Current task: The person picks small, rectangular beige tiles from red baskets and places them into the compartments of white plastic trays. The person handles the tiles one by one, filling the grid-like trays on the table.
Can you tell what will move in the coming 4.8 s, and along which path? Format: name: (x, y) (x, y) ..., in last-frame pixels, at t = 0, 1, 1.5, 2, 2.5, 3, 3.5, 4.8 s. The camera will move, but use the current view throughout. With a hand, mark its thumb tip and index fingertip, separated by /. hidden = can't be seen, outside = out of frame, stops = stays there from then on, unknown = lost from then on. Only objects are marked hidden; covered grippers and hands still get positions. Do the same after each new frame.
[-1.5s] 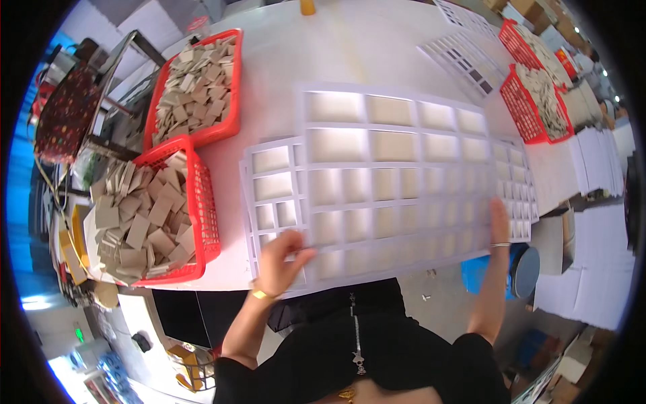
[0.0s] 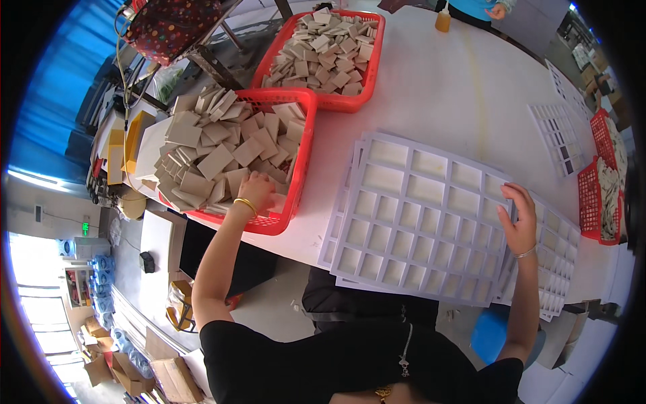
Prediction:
large beige tile: hidden (419, 213) (429, 187) stops
large beige tile: hidden (426, 208) (493, 185) (452, 162) (426, 163) stops
left hand: (273, 202)/(273, 194) (406, 211)/(409, 198) (419, 182)/(421, 174) (404, 203)/(416, 197) (403, 206)/(414, 201) (375, 106)/(377, 107) (321, 61)/(324, 46) (367, 176)/(380, 175)
right hand: (504, 209)/(506, 190) (418, 228)/(421, 202) (498, 188)/(500, 175) (458, 164)/(458, 154) (434, 166)/(430, 163) (433, 179)/(429, 177) (430, 186)/(428, 179) (420, 207)/(422, 202)

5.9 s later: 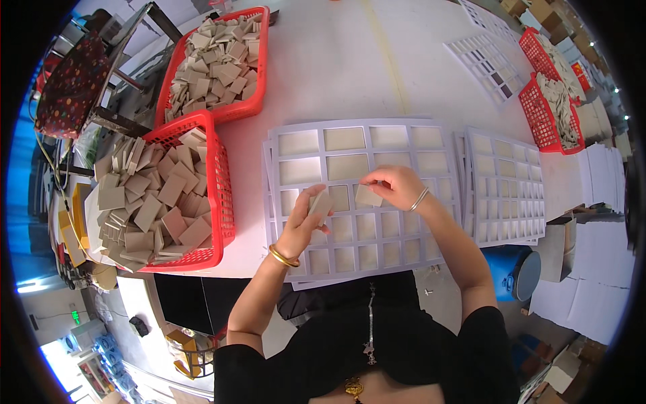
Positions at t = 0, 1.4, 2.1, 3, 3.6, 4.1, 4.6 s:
white plastic compartment tray: (365, 197) (365, 197) (365, 197) (365, 197) (365, 197) (365, 197) (442, 186)
handful of small beige tiles: (320, 205) (330, 212) (323, 218) (341, 229) stops
left hand: (321, 210)/(324, 189) (325, 213)/(324, 203) (332, 218)/(327, 208) (343, 223)/(343, 218) (333, 250)/(343, 241) (317, 250)/(325, 234) (268, 229)/(258, 214)
right hand: (372, 185)/(363, 177) (373, 196)/(365, 194) (376, 209)/(369, 202) (368, 225)/(366, 218) (375, 235)/(368, 224) (391, 211)/(386, 207) (480, 189)/(478, 184)

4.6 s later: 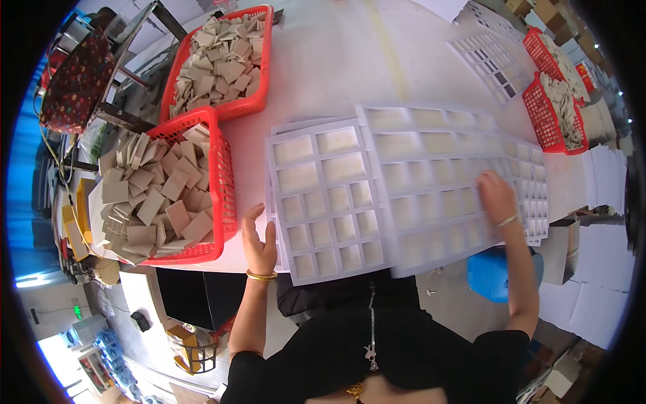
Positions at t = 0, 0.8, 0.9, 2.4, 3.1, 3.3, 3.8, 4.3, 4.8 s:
white plastic compartment tray: (444, 184) (515, 187) stops
large beige tile: hidden hidden hidden (343, 143) (364, 125) (348, 134) (335, 141) stops
left hand: (269, 223)/(260, 208) (188, 209)/(184, 202) (178, 202)/(173, 194) (331, 177)/(327, 150) (327, 169)/(331, 162) (328, 169)/(333, 161) (331, 188)/(336, 183) (325, 187)/(327, 185) (215, 84)/(213, 83)
right hand: (482, 188)/(481, 183) (494, 170)/(495, 150) (488, 167)/(489, 147) (363, 152)/(364, 130) (378, 126)/(376, 114) (361, 127)/(356, 122) (351, 132)/(342, 120) (341, 158)/(335, 153) (332, 166)/(337, 158)

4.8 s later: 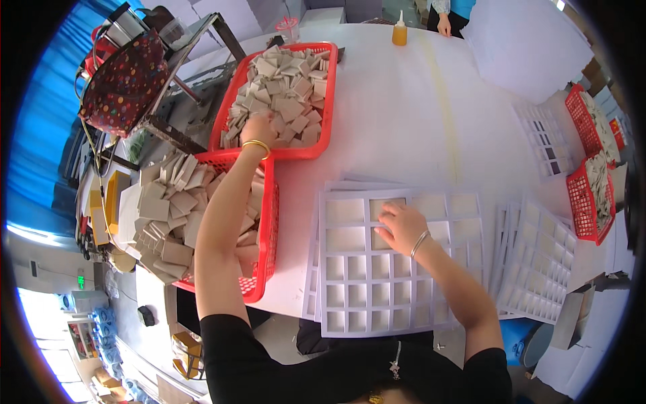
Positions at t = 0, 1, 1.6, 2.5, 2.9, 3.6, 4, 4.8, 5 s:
handful of small beige tiles: hidden (255, 99) (360, 200) (342, 269) (365, 282) (347, 267) (356, 282) (364, 296) (359, 290)
small beige tile: hidden hidden (373, 225) (379, 264) stops
small beige tile: hidden hidden hidden hidden hidden hidden (376, 264) (392, 274) (406, 287)
left hand: (273, 120)/(270, 117) (262, 95)/(255, 94) (362, 211)/(357, 199) (336, 256)/(337, 249) (359, 258)/(361, 252) (355, 268)/(353, 252) (371, 268)/(369, 262) (382, 280)/(388, 268) (367, 270)/(369, 257)
right hand: (379, 230)/(385, 222) (385, 235)/(385, 222) (384, 226)/(388, 216) (387, 259)/(378, 254) (371, 263)/(370, 250) (413, 254)/(412, 247) (407, 257)/(408, 254) (395, 280)/(393, 268) (412, 283)/(411, 276)

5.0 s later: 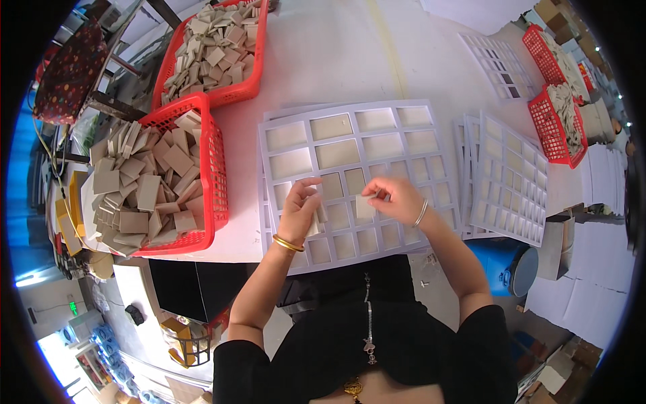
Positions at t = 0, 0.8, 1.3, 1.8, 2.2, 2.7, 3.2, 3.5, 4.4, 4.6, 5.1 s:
white plastic compartment tray: (355, 182) (355, 182) (355, 182) (355, 182) (355, 182) (357, 180) (467, 166) (505, 178) stops
small beige tile: hidden (335, 202) (339, 216) (339, 215) (338, 215) (338, 215) (338, 215) hidden hidden hidden hidden
left hand: (320, 195)/(320, 180) (326, 202)/(326, 187) (307, 215)/(314, 208) (327, 236)/(337, 225) (279, 222)/(276, 203) (270, 230)/(268, 211) (378, 211)/(388, 183) (438, 184)/(444, 171) (201, 187)/(187, 177) (200, 187)/(185, 168) (183, 167)/(176, 160)
right hand: (371, 201)/(368, 194) (345, 209)/(342, 192) (349, 212)/(348, 205) (368, 211)/(360, 206) (396, 195)/(394, 177) (448, 188)/(458, 180) (535, 191)/(533, 188) (549, 186)/(559, 180) (336, 164)/(337, 156) (337, 164)/(335, 158) (335, 176)/(334, 176)

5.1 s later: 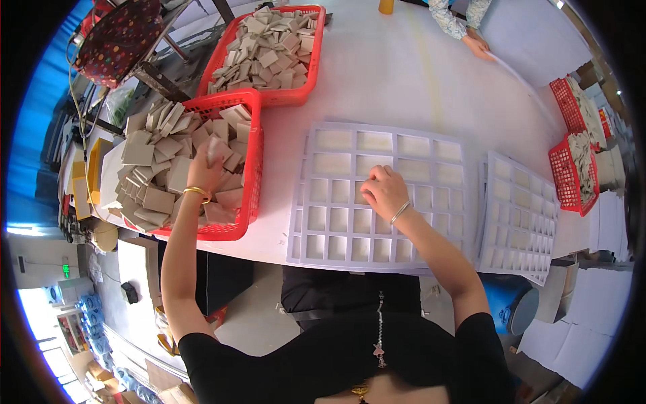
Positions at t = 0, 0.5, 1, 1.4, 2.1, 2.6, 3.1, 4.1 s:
large beige tile: (216, 151) (344, 153) (378, 165) (381, 166) (376, 167) stops
large beige tile: hidden (352, 133) (433, 128) (413, 127) (376, 141) stops
left hand: (221, 158)/(214, 150) (330, 127)/(354, 140) (368, 171)/(368, 150) (378, 180)/(379, 155) (367, 194)/(371, 176) (334, 110)/(334, 107) (293, 98)/(302, 81) (324, 75)/(328, 81)
right hand: (367, 193)/(367, 193) (340, 175)/(351, 134) (442, 137)/(444, 137) (423, 136)/(430, 123) (383, 141)/(385, 131) (382, 158)/(379, 153) (382, 164)/(380, 158) (378, 126)/(381, 114)

